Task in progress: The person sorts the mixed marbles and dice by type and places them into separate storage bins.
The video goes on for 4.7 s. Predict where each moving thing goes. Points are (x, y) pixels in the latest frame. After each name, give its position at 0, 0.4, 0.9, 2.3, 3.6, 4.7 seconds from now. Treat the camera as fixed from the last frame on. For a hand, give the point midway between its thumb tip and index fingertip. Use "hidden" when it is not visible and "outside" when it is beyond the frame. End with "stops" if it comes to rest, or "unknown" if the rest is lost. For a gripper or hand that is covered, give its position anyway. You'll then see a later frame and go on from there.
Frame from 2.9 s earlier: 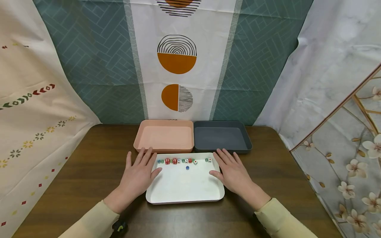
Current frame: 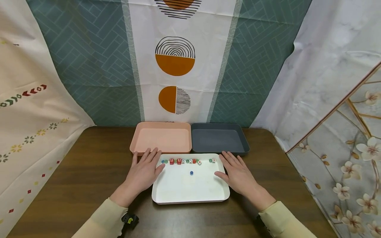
green glass marble: (211, 161) (211, 161) (211, 161) (211, 161) (206, 156) (202, 143)
right hand: (217, 165) (216, 164) (212, 164) (209, 163) (205, 157) (201, 143)

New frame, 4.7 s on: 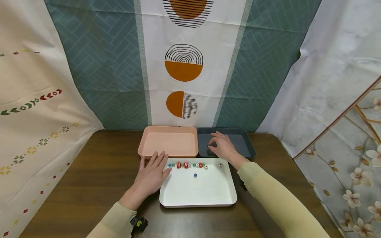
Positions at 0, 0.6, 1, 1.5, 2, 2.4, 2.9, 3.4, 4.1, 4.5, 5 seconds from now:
green glass marble: (209, 146) (204, 145) (203, 145) (203, 145) stops
right hand: (208, 147) (204, 147) (202, 146) (201, 146) (202, 144) (204, 147) (205, 156) (201, 168) (197, 175) stops

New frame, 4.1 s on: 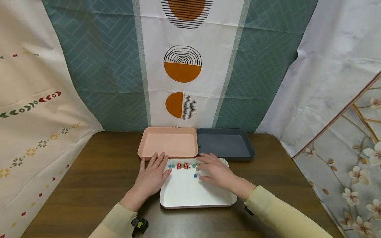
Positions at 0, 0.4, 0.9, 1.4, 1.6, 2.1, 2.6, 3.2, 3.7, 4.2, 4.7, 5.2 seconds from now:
blue glass marble: (195, 176) (195, 176) (195, 176) (195, 177) (196, 177) (196, 177) (195, 176) (198, 170) (202, 163) (207, 157) (208, 152) (207, 150)
right hand: (197, 176) (196, 176) (195, 178) (195, 179) (195, 179) (195, 179) (194, 178) (197, 173) (201, 167) (205, 160) (206, 154) (205, 151)

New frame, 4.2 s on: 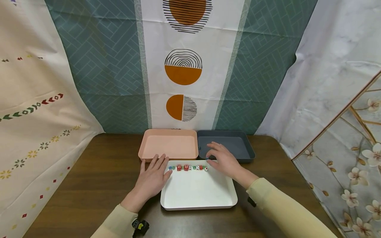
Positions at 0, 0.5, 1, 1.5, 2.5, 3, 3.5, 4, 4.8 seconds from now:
blue glass marble: (207, 159) (208, 154) (207, 152) (206, 149) stops
right hand: (205, 161) (206, 156) (205, 153) (204, 150) stops

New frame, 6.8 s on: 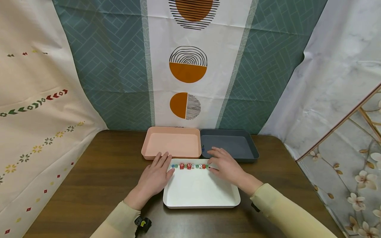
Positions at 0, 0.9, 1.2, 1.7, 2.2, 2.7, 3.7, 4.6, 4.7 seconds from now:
green glass marble: (207, 166) (207, 166) (208, 168) (208, 169) (207, 169) (206, 167) (210, 164) (213, 152) (213, 152)
right hand: (207, 168) (206, 169) (206, 170) (206, 171) (205, 171) (204, 171) (208, 166) (212, 155) (212, 154)

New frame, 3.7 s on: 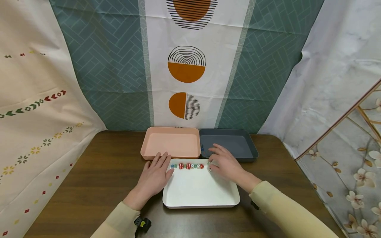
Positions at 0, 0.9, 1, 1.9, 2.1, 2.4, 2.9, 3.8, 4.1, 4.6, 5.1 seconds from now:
green glass marble: (210, 163) (213, 152) (213, 152) (209, 148) (209, 148) (209, 148) stops
right hand: (208, 165) (211, 155) (211, 154) (208, 150) stops

